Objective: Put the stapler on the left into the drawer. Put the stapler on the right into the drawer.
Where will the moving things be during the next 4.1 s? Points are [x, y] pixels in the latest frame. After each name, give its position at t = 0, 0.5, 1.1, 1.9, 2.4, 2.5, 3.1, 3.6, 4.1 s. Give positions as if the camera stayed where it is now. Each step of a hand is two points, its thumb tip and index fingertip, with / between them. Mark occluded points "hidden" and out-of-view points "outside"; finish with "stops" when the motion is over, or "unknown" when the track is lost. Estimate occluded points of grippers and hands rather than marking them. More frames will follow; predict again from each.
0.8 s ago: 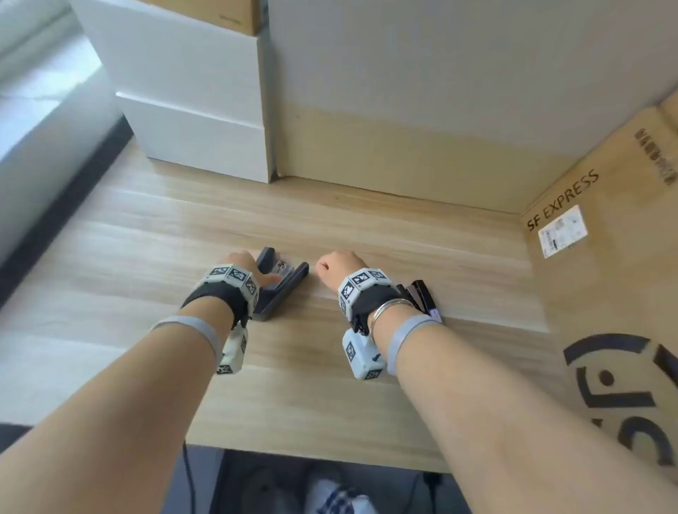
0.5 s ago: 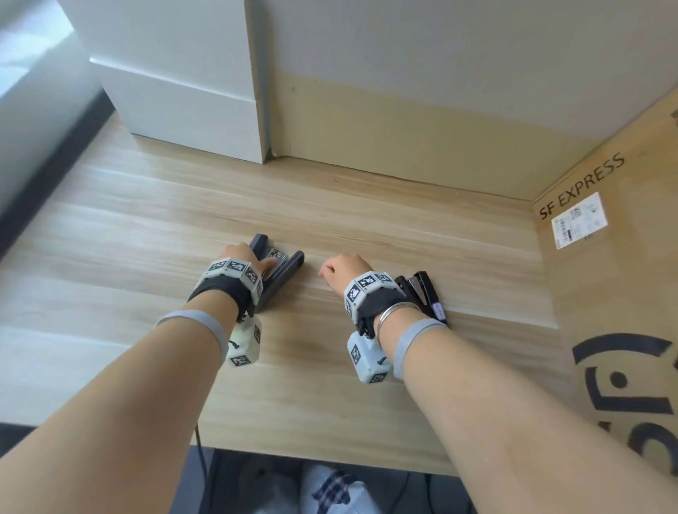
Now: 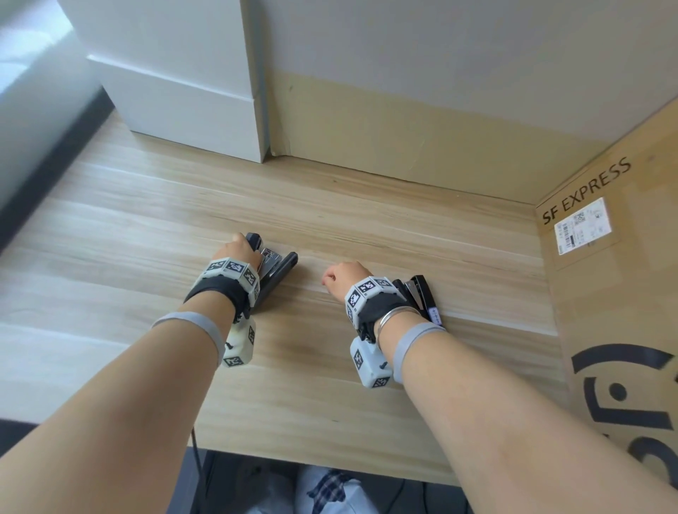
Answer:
large grey stapler: [266, 270] [271, 273] [228, 285] outside outside outside [66, 487] outside outside
left hand: [255, 252]/[241, 251] [278, 279]/[255, 267] [224, 295]/[209, 275] outside outside outside [65, 509]/[47, 501] [41, 489]/[43, 466] [100, 409]/[107, 392]
right hand: [333, 275]/[329, 285] [330, 285]/[326, 293] [304, 299]/[296, 308] [148, 370]/[148, 357] [132, 386]/[131, 354] [132, 386]/[132, 353] [130, 389]/[130, 355] [131, 396]/[128, 363] [227, 351]/[225, 336]

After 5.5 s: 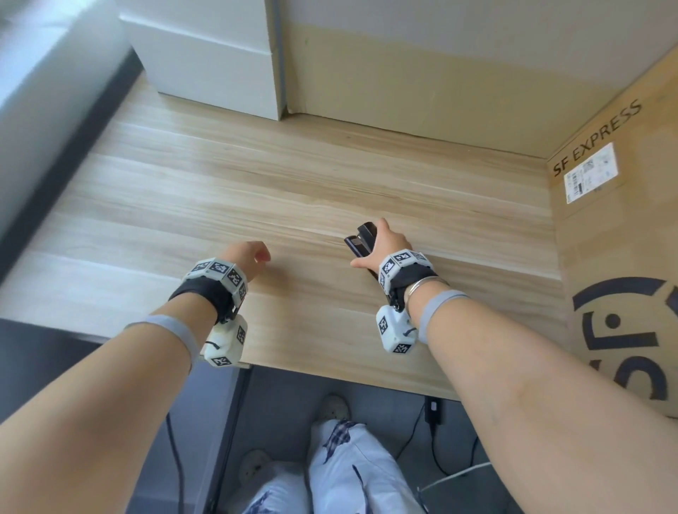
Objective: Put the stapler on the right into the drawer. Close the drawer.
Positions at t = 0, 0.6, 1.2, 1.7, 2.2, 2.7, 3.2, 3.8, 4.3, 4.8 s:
small black stapler: [363, 245] [145, 354] [146, 428] [158, 426] [147, 433] [98, 472] [98, 472] [98, 472] hidden hidden
grey drawer with wooden front: [191, 440] [191, 440] [191, 440] [191, 440] [191, 440] [154, 435] [156, 424] [173, 375] [171, 346] [168, 340]
left hand: [258, 258]/[265, 257] [115, 354]/[130, 345] [83, 441]/[98, 436] [109, 442]/[121, 436] [101, 466]/[117, 458] outside outside [126, 431]/[123, 433] [166, 353]/[152, 375] [173, 344]/[158, 359]
right hand: [351, 263]/[376, 229] [152, 369]/[168, 309] [156, 412]/[166, 385] [173, 412]/[191, 394] [177, 410]/[193, 390] [155, 401]/[152, 400] [136, 366]/[125, 376] [194, 317]/[184, 325] [202, 305]/[191, 314] [202, 305]/[195, 313]

